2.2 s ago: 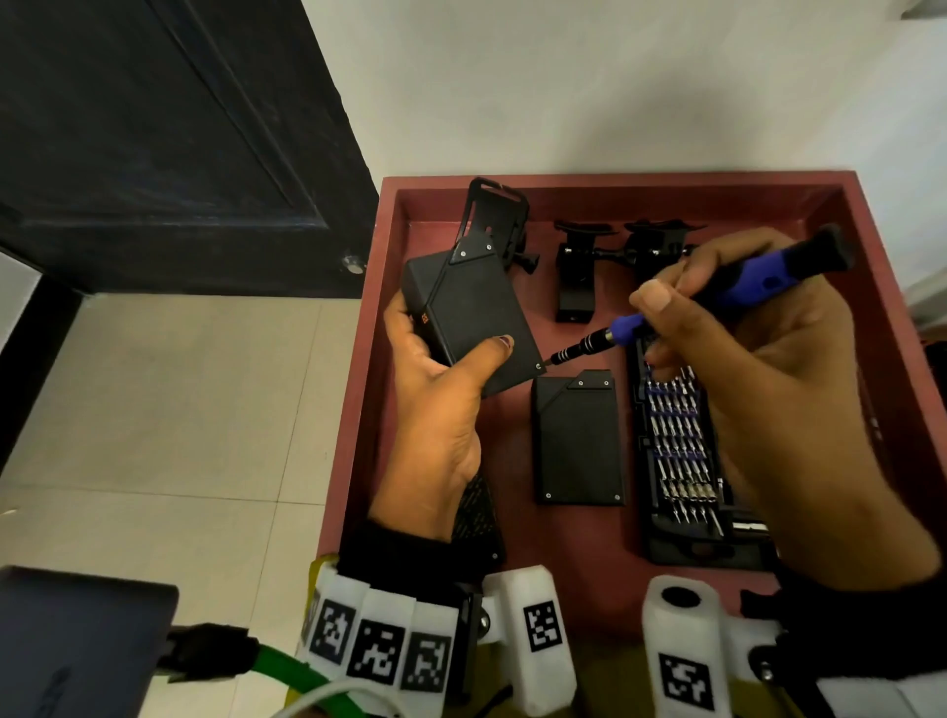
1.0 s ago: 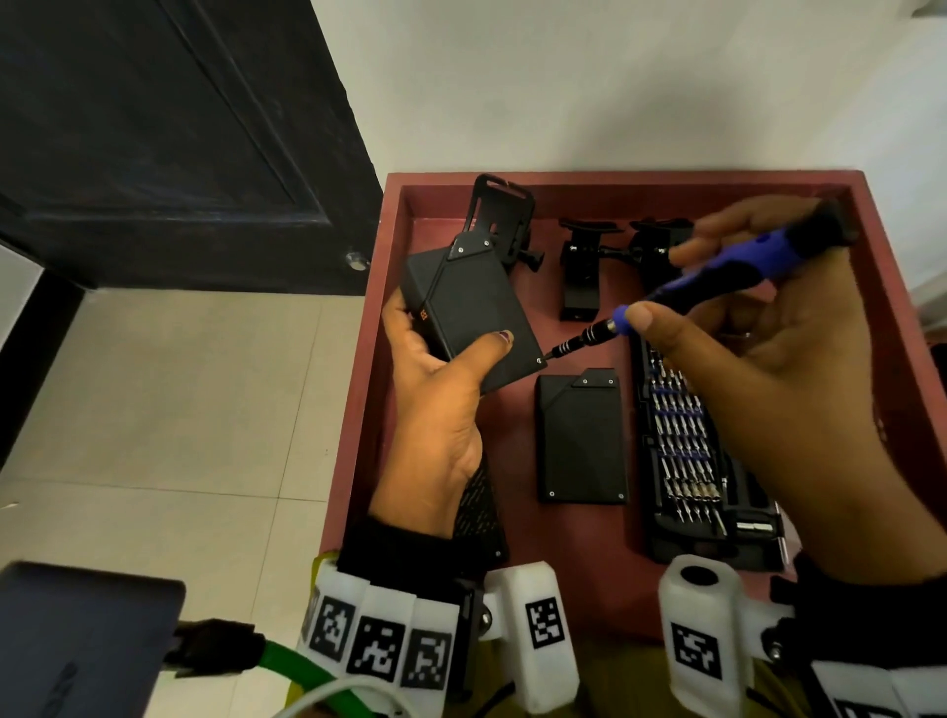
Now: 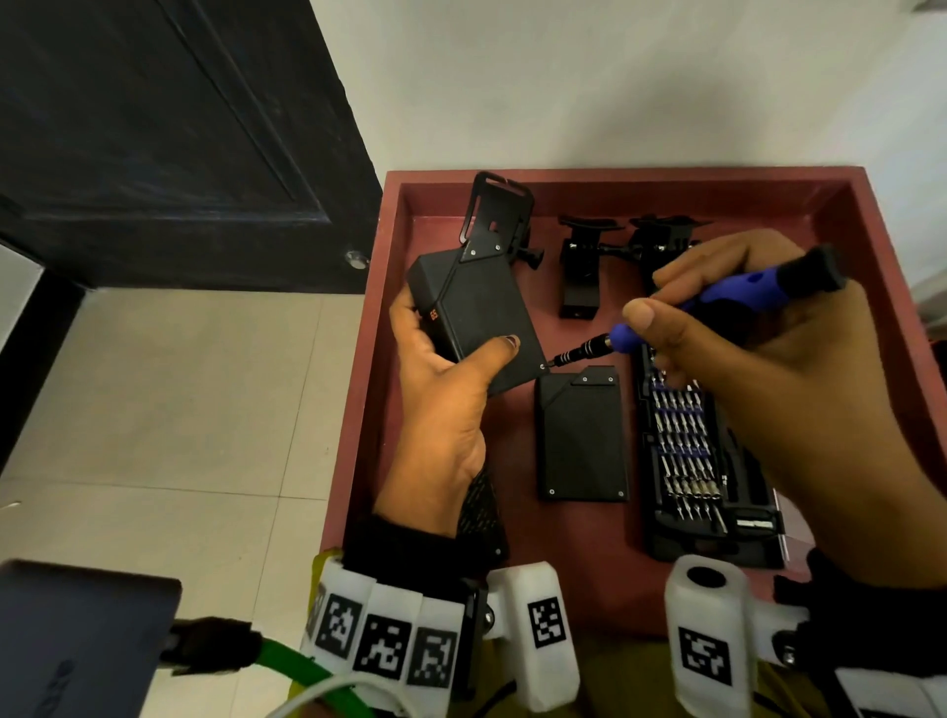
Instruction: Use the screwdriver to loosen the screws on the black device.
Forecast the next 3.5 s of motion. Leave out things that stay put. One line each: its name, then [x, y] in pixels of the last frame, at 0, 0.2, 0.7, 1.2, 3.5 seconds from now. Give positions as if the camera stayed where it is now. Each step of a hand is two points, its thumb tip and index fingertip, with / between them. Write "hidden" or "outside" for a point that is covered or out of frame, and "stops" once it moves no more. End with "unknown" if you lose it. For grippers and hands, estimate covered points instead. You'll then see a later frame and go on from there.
blue and black screwdriver: [704, 311] [693, 307] [716, 331] [689, 308] [731, 322]
left hand: [513, 342]/[441, 272] [509, 343]/[440, 274] [515, 341]/[445, 274] [512, 343]/[441, 272] [531, 348]/[474, 277]
right hand: [619, 319]/[668, 304] [642, 346]/[669, 314] [633, 317]/[696, 273] [617, 339]/[660, 316] [630, 281]/[670, 277]

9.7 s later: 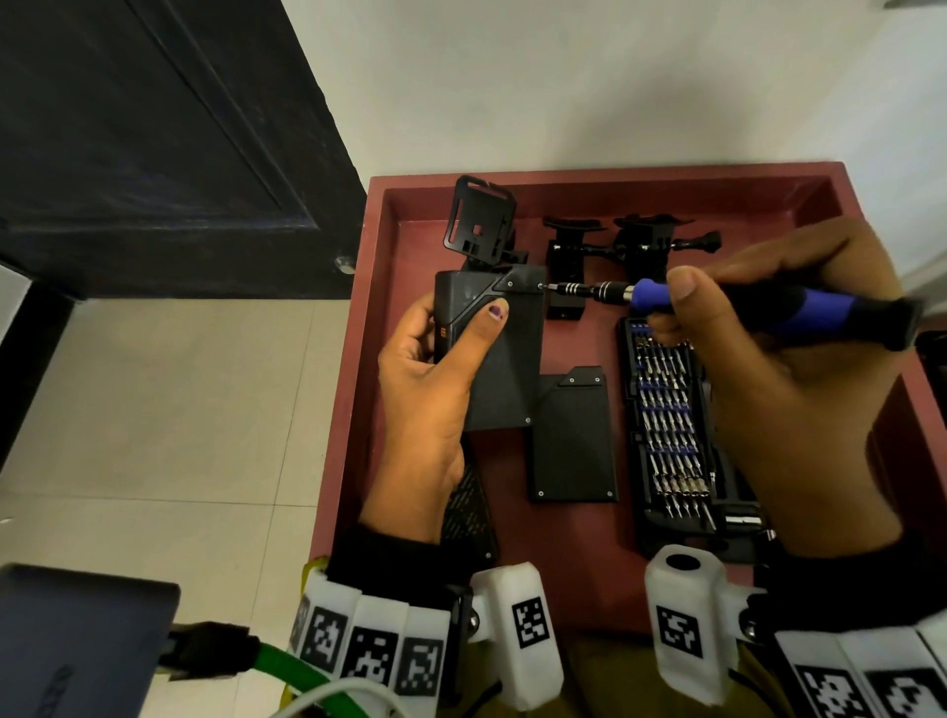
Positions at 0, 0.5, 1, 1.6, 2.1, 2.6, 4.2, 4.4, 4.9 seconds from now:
black box-shaped device with orange port: [493, 346] [506, 349] [495, 348] [494, 349] [491, 347] [490, 351] hidden hidden [460, 348]
blue and black screwdriver: hidden [755, 303] [733, 312] [718, 289] [713, 294] [710, 298] hidden hidden [738, 308]
small silver screwdriver bit: hidden [562, 304] [545, 295] [543, 294] [541, 296] [539, 297] hidden [492, 377] [492, 377]
left hand: [506, 310]/[485, 286] [529, 323]/[508, 293] [508, 315]/[486, 290] stops

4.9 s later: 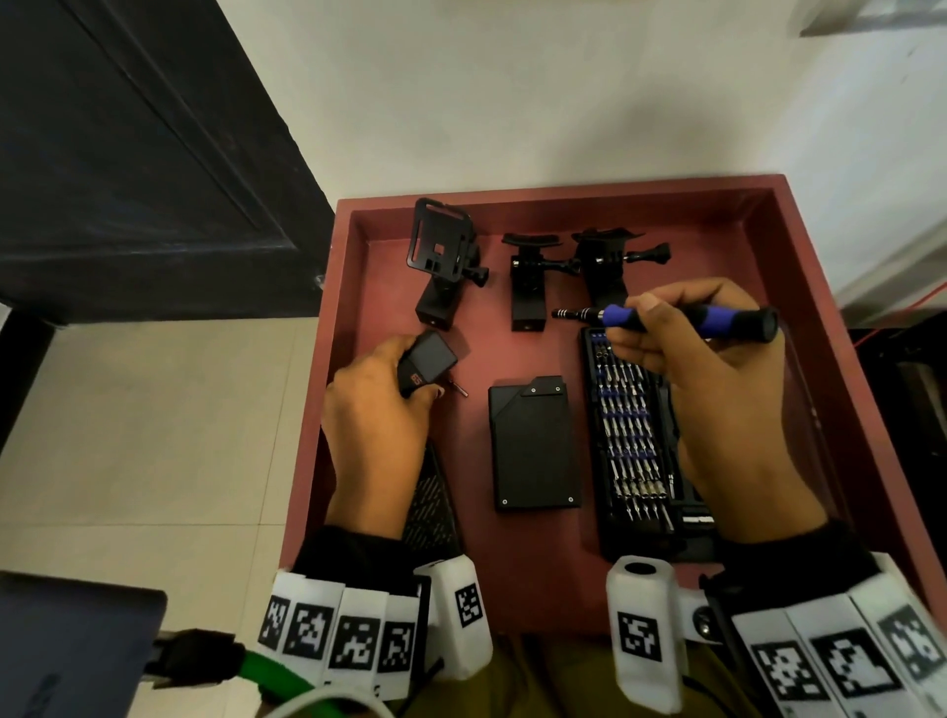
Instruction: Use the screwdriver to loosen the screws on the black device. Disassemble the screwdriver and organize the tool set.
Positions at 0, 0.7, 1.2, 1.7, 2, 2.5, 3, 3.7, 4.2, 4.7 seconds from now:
black box-shaped device with orange port: [426, 363] [413, 361] [416, 355] [428, 364] [442, 368] [440, 373] [405, 387] stops
blue and black screwdriver: [672, 318] [581, 374] [456, 349] [517, 331] [622, 369] [574, 411] [604, 380] [711, 377] [694, 411] [684, 402]
small silver screwdriver bit: [460, 391] [460, 391] [500, 370] [546, 345] [584, 325] [551, 360] hidden hidden hidden hidden
left hand: [440, 383]/[415, 334] [413, 378]/[391, 344] [403, 375]/[383, 339] [427, 402]/[397, 367] [439, 418]/[409, 368] [466, 382]/[431, 372] [585, 429]/[577, 455] [646, 414]/[658, 440] [626, 488]/[631, 483] [633, 508]/[643, 494]
right hand: [642, 300]/[648, 305] [541, 329]/[562, 363] [460, 365]/[472, 357] [496, 322]/[521, 327] [576, 333]/[586, 348] [544, 357]/[553, 365] [558, 348]/[563, 355] [712, 367]/[716, 369] [675, 392]/[697, 401] [660, 379]/[690, 379]

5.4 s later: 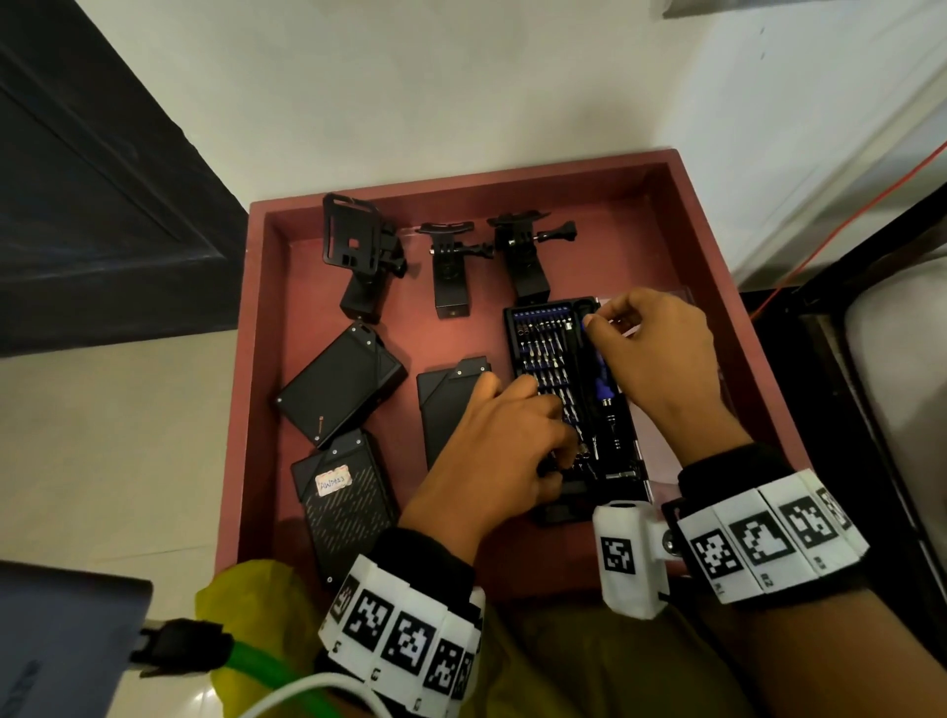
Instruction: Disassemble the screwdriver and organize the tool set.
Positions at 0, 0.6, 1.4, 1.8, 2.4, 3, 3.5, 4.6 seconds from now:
blue and black screwdriver: [601, 370] [575, 370] stops
small silver screwdriver bit: hidden [600, 330] [523, 338] [513, 316] [534, 286] [496, 324] [493, 325] hidden
blue bit holder strip with bits: hidden hidden [503, 375] [485, 339] [482, 343] [485, 342] [485, 344] [494, 353]
left hand: [549, 487]/[556, 474] [561, 477]/[559, 475] [482, 352]/[489, 348] [479, 349]/[478, 325] [478, 348]/[480, 318] [481, 349]/[485, 320] [481, 351]/[485, 320] [502, 365]/[505, 336]
right hand: [592, 311]/[597, 324] [560, 328]/[561, 332] [529, 377]/[517, 344] [515, 348]/[503, 316] [540, 293]/[532, 260] [502, 320]/[504, 308] [500, 319]/[501, 309] [499, 345]/[506, 349]

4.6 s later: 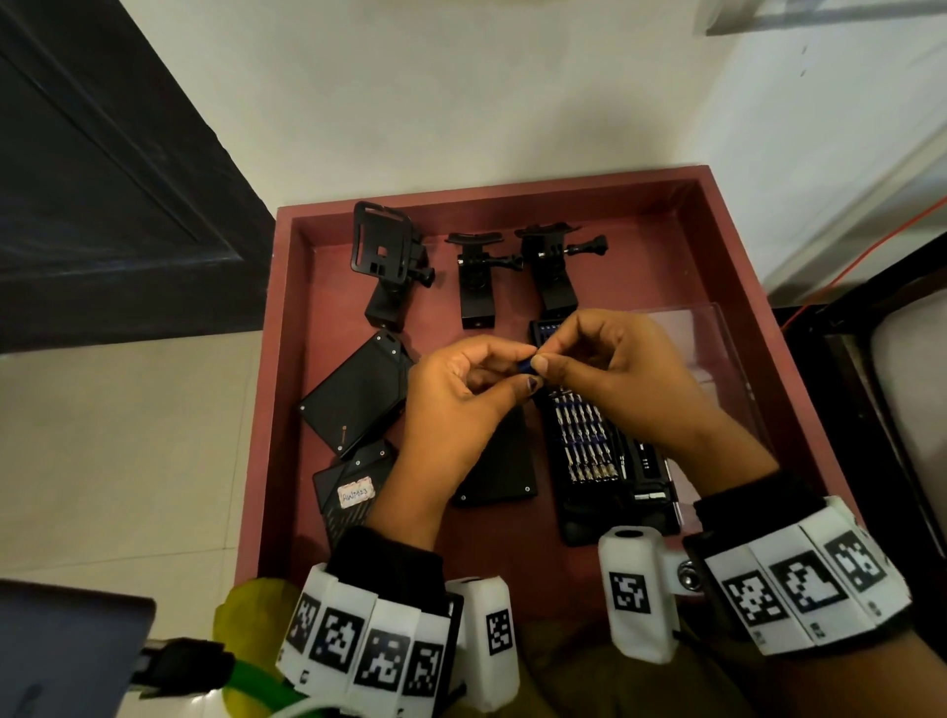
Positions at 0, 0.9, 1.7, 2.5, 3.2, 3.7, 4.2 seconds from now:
blue bit holder strip with bits: [528, 369] hidden [595, 501] [589, 497] stops
left hand: [533, 381]/[539, 352] [479, 346]/[483, 340] [484, 349]/[488, 345] stops
right hand: [531, 360]/[540, 365] [567, 484]/[567, 483] [580, 535]/[571, 492] [581, 508]/[559, 477] [570, 504]/[563, 459] [586, 497]/[567, 480] [575, 502]/[567, 472]

